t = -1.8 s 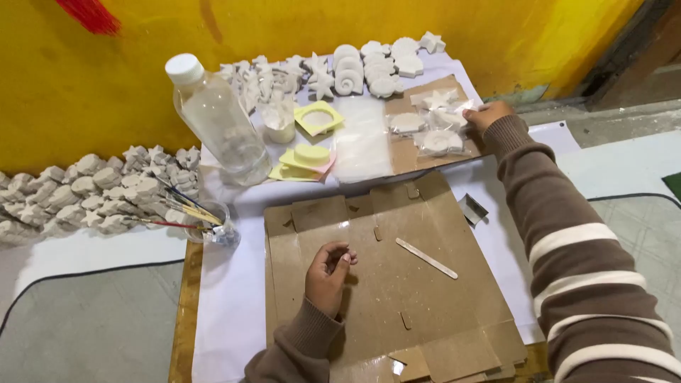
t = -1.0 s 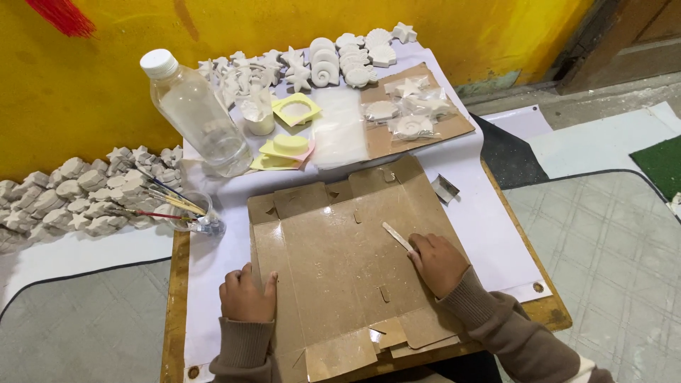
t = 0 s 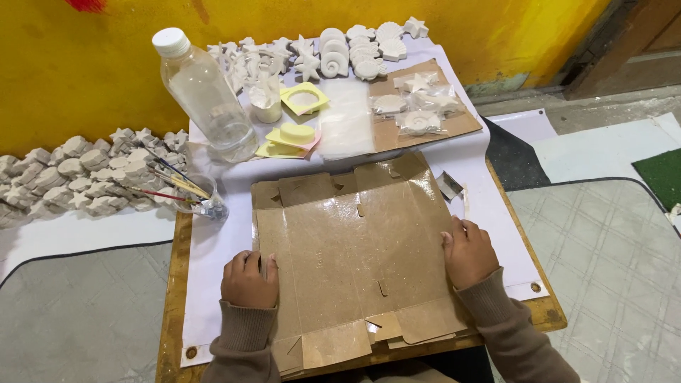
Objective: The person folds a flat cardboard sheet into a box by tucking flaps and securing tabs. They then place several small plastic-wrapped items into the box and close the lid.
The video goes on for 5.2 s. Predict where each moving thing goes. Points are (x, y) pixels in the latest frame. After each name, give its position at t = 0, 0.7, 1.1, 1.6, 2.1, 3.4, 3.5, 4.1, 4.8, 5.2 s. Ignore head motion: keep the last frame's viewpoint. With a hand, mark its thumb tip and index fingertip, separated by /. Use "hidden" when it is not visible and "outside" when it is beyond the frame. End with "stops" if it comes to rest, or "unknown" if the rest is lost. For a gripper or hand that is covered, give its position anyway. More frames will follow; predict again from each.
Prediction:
flat brown cardboard box blank: (360, 255) (359, 259) (367, 254) (391, 223) (574, 127) (563, 143) (554, 137) (399, 217) (362, 252) (359, 249)
left hand: (269, 257)/(259, 255) (273, 259)/(260, 256) (270, 278)/(267, 256) (294, 273)/(299, 249) (479, 204)/(480, 158) (455, 220)/(461, 167) (442, 213)/(444, 170) (266, 276)/(244, 224) (274, 319)/(274, 320) (275, 309)/(273, 315)
right hand: (444, 235)/(455, 218) (443, 240)/(452, 220) (458, 237)/(453, 223) (511, 212)/(509, 198) (631, 188)/(666, 175) (569, 234)/(592, 215) (597, 230)/(619, 211) (523, 218)/(524, 199) (458, 258)/(458, 228) (455, 324)/(444, 285)

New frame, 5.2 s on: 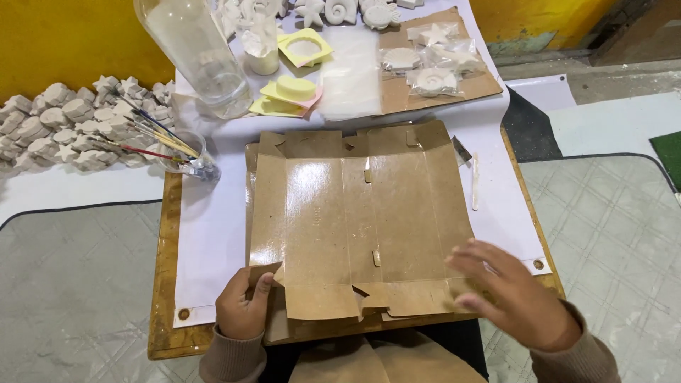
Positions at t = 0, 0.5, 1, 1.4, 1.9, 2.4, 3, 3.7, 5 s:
flat brown cardboard box blank: (362, 218) (359, 218) (355, 228) (350, 233) (365, 242) (367, 241) (358, 199) stops
left hand: (270, 276)/(269, 281) (259, 280)/(265, 269) (255, 311)/(265, 310) (261, 370)/(273, 329) (308, 355)/(306, 351) (298, 362)/(294, 349) (267, 286)/(263, 255) (358, 284)/(368, 263) (409, 256)/(414, 242)
right hand: (457, 299)/(449, 260) (478, 280)/(472, 257) (483, 275)/(481, 241) (472, 266)/(475, 241) (452, 255)/(468, 228) (482, 242)/(484, 232) (462, 227)/(474, 192) (463, 294)/(453, 263) (488, 264)/(467, 249)

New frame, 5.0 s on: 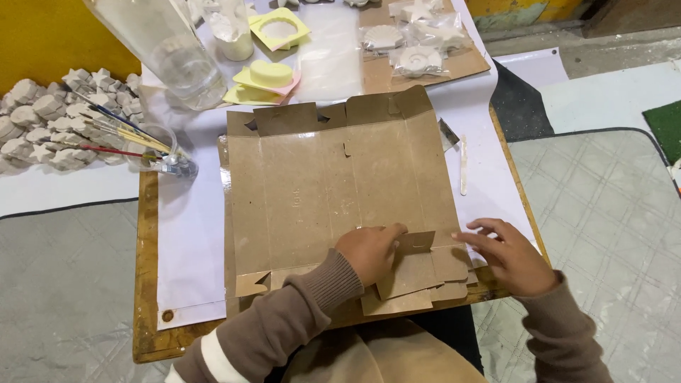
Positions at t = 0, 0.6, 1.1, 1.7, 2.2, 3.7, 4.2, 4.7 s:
flat brown cardboard box blank: (343, 194) (343, 194) (341, 196) (350, 200) (348, 208) (330, 205) stops
left hand: (397, 246)/(402, 232) (397, 244)/(400, 237) (396, 240)/(405, 231) (392, 246)/(406, 233) (387, 254)/(403, 230) (396, 247)/(400, 245) (409, 254)/(410, 255) (413, 268)/(412, 273)
right hand: (479, 250)/(457, 237) (456, 264)/(452, 253) (466, 249)/(458, 239) (472, 260)/(468, 253) (435, 251)/(429, 240) (436, 262)/(429, 266) (440, 260)/(436, 261) (442, 247)/(441, 241)

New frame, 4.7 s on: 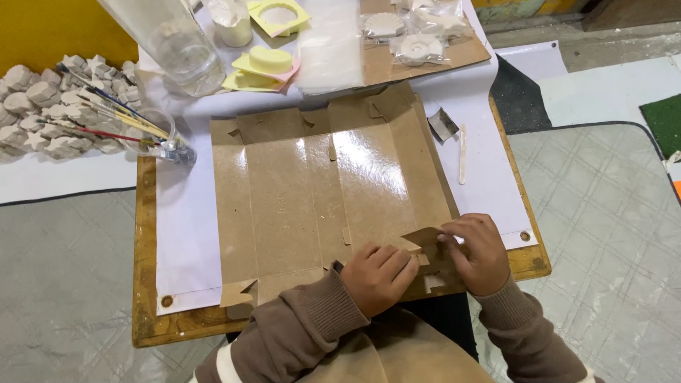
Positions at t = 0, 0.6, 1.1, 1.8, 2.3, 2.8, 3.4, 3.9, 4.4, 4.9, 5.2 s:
left hand: (413, 256)/(412, 261) (399, 257)/(404, 266) (387, 253)/(390, 259) (405, 267)/(405, 268) (397, 252)/(394, 248) (397, 252)/(407, 242) (389, 243)/(389, 239) (385, 243)/(389, 247) (387, 242)/(388, 240) (391, 247)/(404, 240) (397, 255)/(411, 235)
right hand: (442, 237)/(441, 230) (425, 243)/(419, 230) (451, 234)/(447, 232) (435, 235)/(431, 226) (414, 239)/(396, 236) (405, 275)/(404, 256) (403, 268)/(405, 263) (405, 269)/(407, 263) (407, 265)/(406, 258) (402, 259)/(402, 262) (402, 259)/(401, 264)

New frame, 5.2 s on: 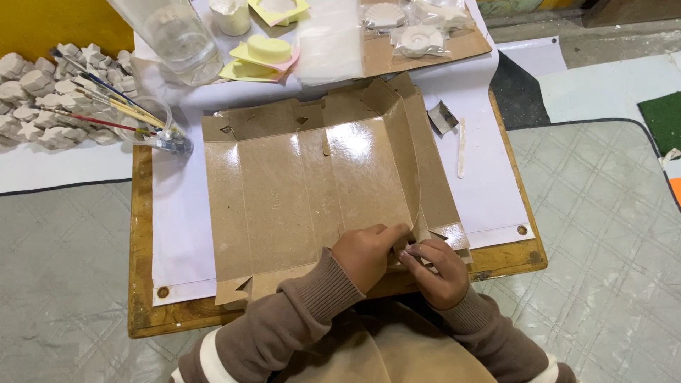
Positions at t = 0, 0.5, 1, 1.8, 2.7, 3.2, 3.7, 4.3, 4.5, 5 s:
flat brown cardboard box blank: (321, 191) (321, 192) (319, 193) (318, 199) (331, 238) (359, 255) (420, 147) (426, 137) (416, 147) (403, 162)
left hand: (395, 247)/(410, 227) (387, 254)/(407, 229) (379, 251)/(394, 232) (397, 252)/(397, 245) (390, 324)/(377, 347) unknown
right hand: (401, 251)/(400, 255) (403, 249)/(399, 251) (408, 245)/(402, 245) (411, 251)/(407, 239) (437, 169)/(439, 140) (442, 196)/(440, 195) (497, 225)/(493, 192) (412, 224)/(423, 202) (396, 231)/(396, 223) (350, 262)/(355, 244)

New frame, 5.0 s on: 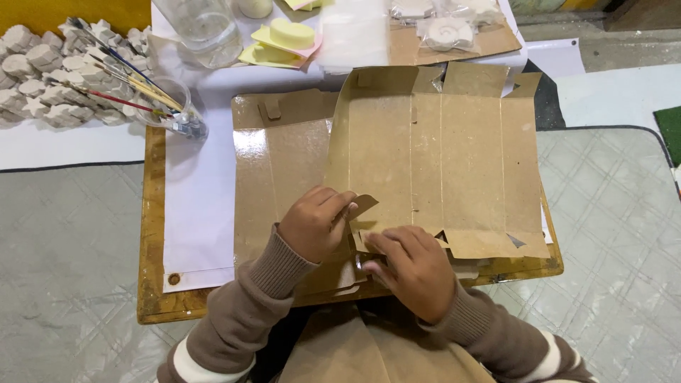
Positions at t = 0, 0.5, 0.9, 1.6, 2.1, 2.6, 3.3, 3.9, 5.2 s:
left hand: (346, 207)/(353, 196) (355, 208)/(364, 202) (366, 219)/(377, 210) (363, 232)/(370, 224) (362, 232)/(365, 233) (364, 227)/(367, 229) (366, 226)/(372, 223) (364, 226)/(376, 220) (369, 236)/(375, 231)
right hand: (368, 261)/(373, 243) (379, 242)/(375, 242) (382, 239)/(376, 238) (378, 244)/(380, 243) (387, 247)/(385, 251) (381, 246)/(380, 249) (381, 251)/(379, 254) (382, 242)/(377, 244) (380, 245)/(394, 234)

